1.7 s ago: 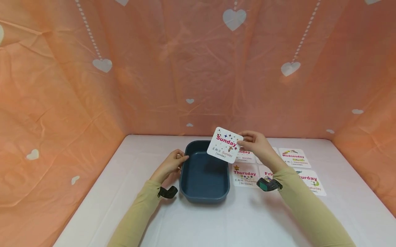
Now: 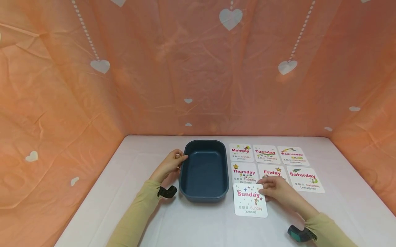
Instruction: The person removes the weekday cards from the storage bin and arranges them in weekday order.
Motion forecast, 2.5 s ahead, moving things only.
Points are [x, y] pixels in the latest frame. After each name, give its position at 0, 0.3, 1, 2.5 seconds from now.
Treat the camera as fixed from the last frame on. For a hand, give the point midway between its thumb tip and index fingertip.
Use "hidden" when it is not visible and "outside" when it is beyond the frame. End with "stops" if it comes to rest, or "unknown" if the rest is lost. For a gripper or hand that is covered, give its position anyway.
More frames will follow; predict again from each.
right hand: [255, 188] [255, 190] [256, 192] [262, 182]

